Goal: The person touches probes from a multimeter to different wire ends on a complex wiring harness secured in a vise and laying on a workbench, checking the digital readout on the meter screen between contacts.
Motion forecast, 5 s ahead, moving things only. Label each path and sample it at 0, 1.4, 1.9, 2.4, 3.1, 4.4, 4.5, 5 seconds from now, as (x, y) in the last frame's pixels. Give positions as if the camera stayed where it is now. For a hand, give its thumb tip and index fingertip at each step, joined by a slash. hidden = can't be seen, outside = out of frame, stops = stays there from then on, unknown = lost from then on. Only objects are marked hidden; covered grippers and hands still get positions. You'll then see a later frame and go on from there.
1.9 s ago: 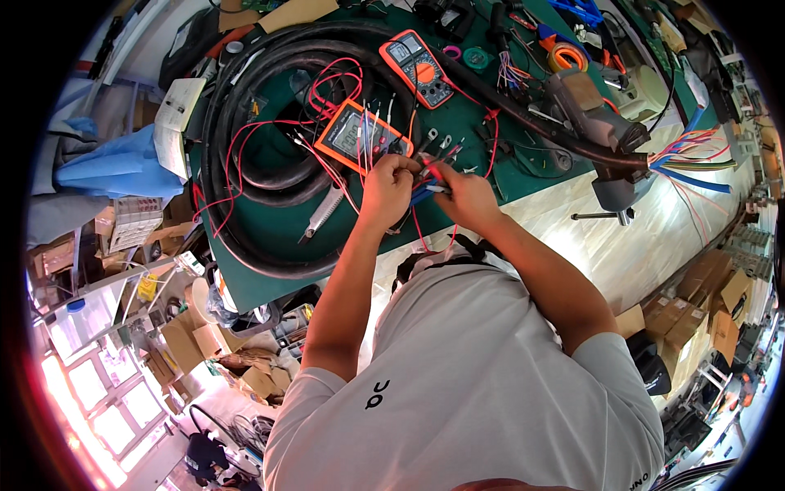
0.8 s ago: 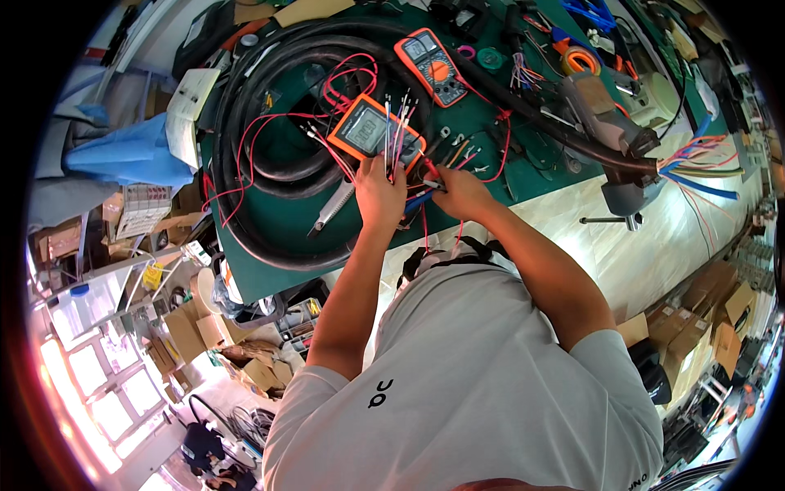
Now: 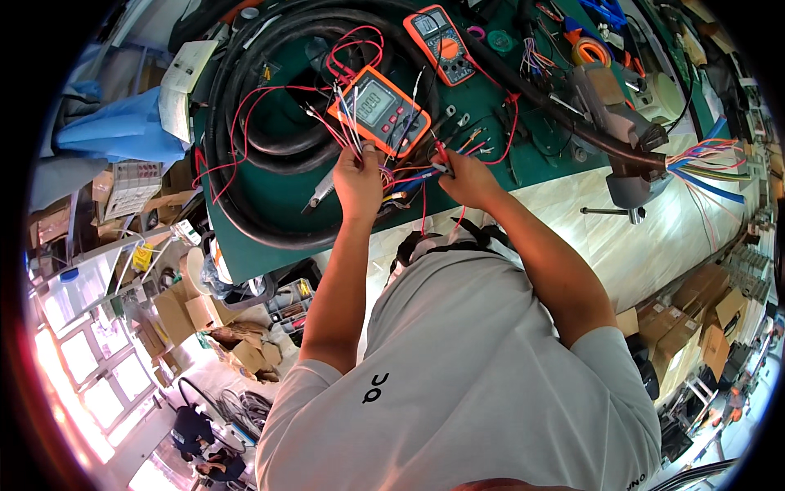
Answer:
bundle of thin colored wires with terminals: (355, 133) (302, 144) (338, 130) (355, 125) (377, 129) (409, 137) (421, 140) (434, 157)
red multimeter probe: (443, 155) (444, 148) (445, 146) (447, 146) (447, 142) (496, 93) (485, 94) (506, 131)
black multimeter probe: (442, 168) (444, 162) (444, 160) (448, 161) (447, 158) (494, 121) (483, 122) (499, 156)
left hand: (372, 143)/(377, 150) (323, 128)/(337, 129) (350, 128)/(374, 122) (363, 128)/(381, 121) (392, 140)/(381, 139) (403, 143)/(408, 128) (407, 152)/(413, 122) (409, 162)/(418, 125)
right hand: (444, 176)/(440, 162) (446, 170)/(442, 157) (446, 170)/(441, 159) (445, 169)/(442, 158) (446, 170)/(443, 161) (459, 122)/(451, 112) (446, 126)/(442, 113) (464, 153)/(465, 147)

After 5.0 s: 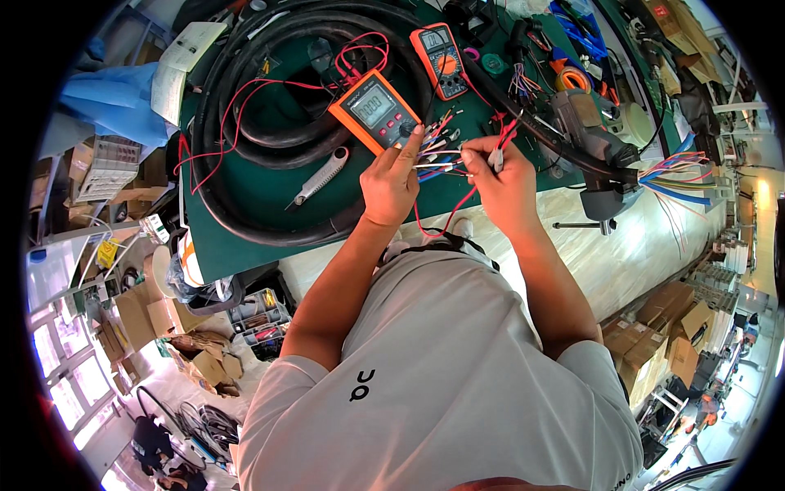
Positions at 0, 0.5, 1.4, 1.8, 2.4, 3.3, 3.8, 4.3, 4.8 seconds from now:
bundle of thin colored wires with terminals: (434, 158) (421, 146) (413, 132) (417, 127) (399, 117) (368, 125) (366, 130) (363, 137) (369, 141)
red multimeter probe: (505, 137) (509, 119) (535, 98) (499, 63) (455, 135) (416, 131) (401, 129) stops
black multimeter probe: (497, 160) (502, 135) (544, 117) (510, 84) (478, 160) (598, 232) (698, 300) (685, 275) (680, 281)
left hand: (405, 163)/(421, 127) (417, 155)/(417, 135) (434, 133)/(438, 133) (437, 130)/(449, 123) (428, 107)/(436, 106) (389, 93)/(380, 99) (373, 91)/(363, 99) (365, 91)/(362, 105) (371, 91)/(368, 105)
right hand: (466, 154)/(466, 150) (471, 131)/(471, 134) (516, 106)/(492, 106) (480, 88)/(462, 98) (463, 162)/(465, 171) (629, 208)/(589, 213) (709, 314)/(698, 296) (694, 285)/(688, 271) (684, 276)/(677, 263)

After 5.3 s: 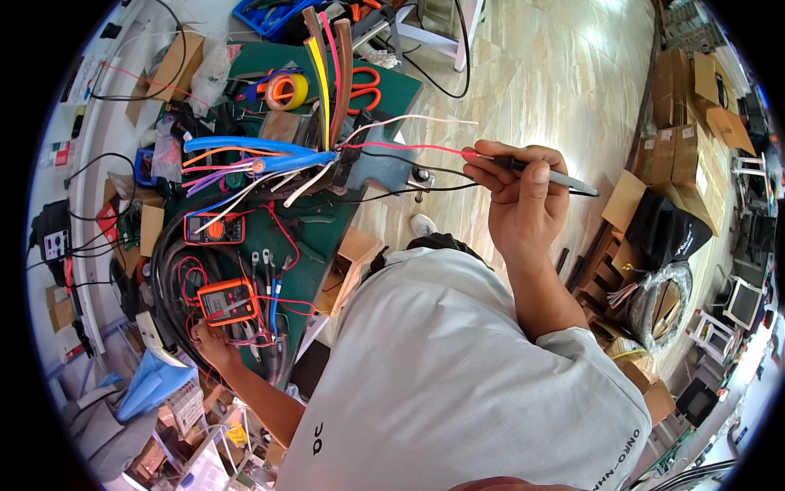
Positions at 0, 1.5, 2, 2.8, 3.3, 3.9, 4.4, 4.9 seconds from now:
bundle of thin colored wires with terminals: (226, 340) (214, 333) (220, 336) (221, 329) (227, 325) stops
red multimeter probe: (231, 308) (226, 292) (199, 301) (252, 281) (253, 324) (272, 321) (269, 330) (292, 276)
black multimeter probe: (546, 174) (240, 299) (209, 308) (258, 288) (260, 330) (279, 327) (275, 332) (299, 282)
left hand: (199, 320)/(204, 328) (199, 315)/(206, 314) (198, 316)/(210, 309) (193, 313)/(202, 305) (193, 306)/(201, 298) (193, 307)/(200, 301) (195, 310)/(200, 304) (194, 313)/(199, 307)
right hand: (546, 165)/(517, 153) (239, 308)/(240, 295) (205, 322)/(206, 314) (246, 295)/(249, 288) (255, 337)/(260, 326) (278, 333)/(282, 323) (273, 344)/(280, 338) (287, 286)/(297, 289)

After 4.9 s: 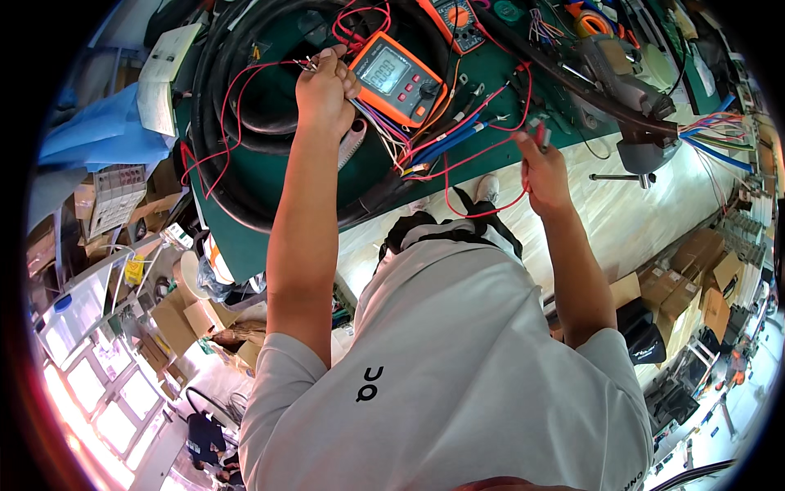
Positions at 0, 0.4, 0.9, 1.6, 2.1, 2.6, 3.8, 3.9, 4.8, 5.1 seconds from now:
bundle of thin colored wires with terminals: (365, 110) (380, 110) (362, 94) (371, 89) (403, 86) (429, 79) (433, 87) (435, 87) (417, 100) (396, 92)
red multimeter probe: (540, 137) (447, 121) (387, 118) (391, 110) hidden hidden (499, 67) (495, 62) (515, 68) (534, 100)
black multimeter probe: (542, 149) (452, 139) (399, 129) (400, 124) hidden hidden (506, 77) (502, 72) (526, 72) (543, 108)
left hand: (330, 49)/(346, 50) (365, 38)/(378, 44) (353, 54)/(362, 49) (370, 119)/(401, 130) (405, 125)/(418, 128) (423, 121)/(430, 127) (435, 130)/(436, 122) (436, 130)/(436, 121) (438, 132)/(441, 126) (424, 123)/(432, 128)
right hand: (521, 139)/(517, 150) (429, 140)/(438, 119) (375, 135)/(386, 147) (381, 133)/(391, 135) (391, 120)/(402, 130) (412, 113)/(423, 127) (464, 77)/(466, 81) (461, 73)/(464, 77) (494, 76)/(500, 87) (508, 106)/(512, 116)

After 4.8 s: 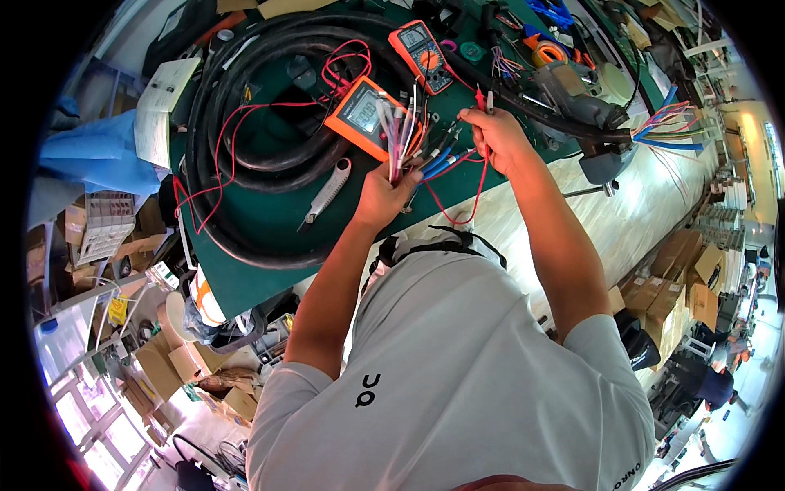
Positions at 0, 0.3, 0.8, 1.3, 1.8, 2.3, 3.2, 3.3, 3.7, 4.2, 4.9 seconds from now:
bundle of thin colored wires with terminals: (396, 137) (378, 131) (369, 128) (366, 132) (366, 130) (361, 129) (387, 120) (386, 117) (392, 117) (397, 116) (401, 129)
red multimeter probe: (481, 102) (499, 129) (489, 116) (487, 115) (460, 82) (449, 77) (492, 111) (496, 113) (472, 80) (469, 71) (435, 131)
black multimeter probe: (491, 104) (507, 135) (498, 124) (498, 120) (467, 87) (458, 82) (516, 93) (519, 94) (482, 89) (478, 79) (449, 140)
left hand: (417, 165)/(419, 161) (404, 158)/(410, 163) (394, 146)/(410, 155) (393, 162)/(400, 157) (394, 156)/(400, 155) (387, 153)/(395, 152) (405, 106)/(417, 116) (405, 102)/(416, 109) (409, 103)/(421, 111) (418, 100)/(429, 108) (423, 105)/(426, 111)
right hand: (463, 111)/(469, 121) (477, 136)/(481, 145) (469, 124)/(466, 133) (468, 120)/(463, 129) (435, 91)/(441, 102) (425, 87)/(432, 98) (494, 77)/(476, 107) (500, 80)/(481, 109) (449, 94)/(441, 91) (445, 85)/(439, 97) (429, 148)/(448, 157)

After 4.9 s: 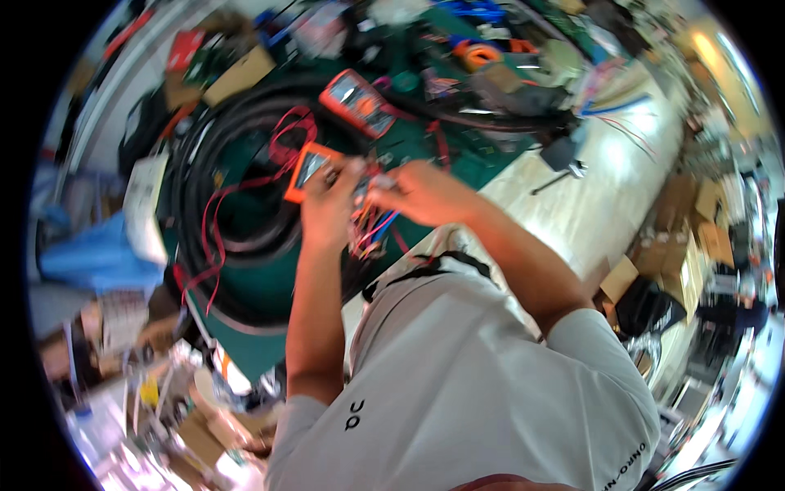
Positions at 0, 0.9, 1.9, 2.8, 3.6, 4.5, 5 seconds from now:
bundle of thin colored wires with terminals: (343, 190) (315, 220) (312, 216) (326, 215) (323, 219) (341, 220) (341, 205)
red multimeter probe: (375, 182) (332, 200) (333, 189) (348, 183) (343, 186) (354, 181) (365, 181)
black multimeter probe: (390, 185) (678, 191) (654, 185) (656, 187) hidden (628, 192) (382, 186)
left hand: (355, 163)/(361, 167) (283, 172)/(287, 181) (287, 166)/(293, 174) (301, 165)/(303, 176) (295, 167)/(298, 179) (319, 167)/(315, 179) (332, 159)/(336, 168)
right hand: (372, 201)/(396, 199) (682, 185)/(675, 173) (654, 178)/(648, 172) (657, 180)/(650, 172) unknown

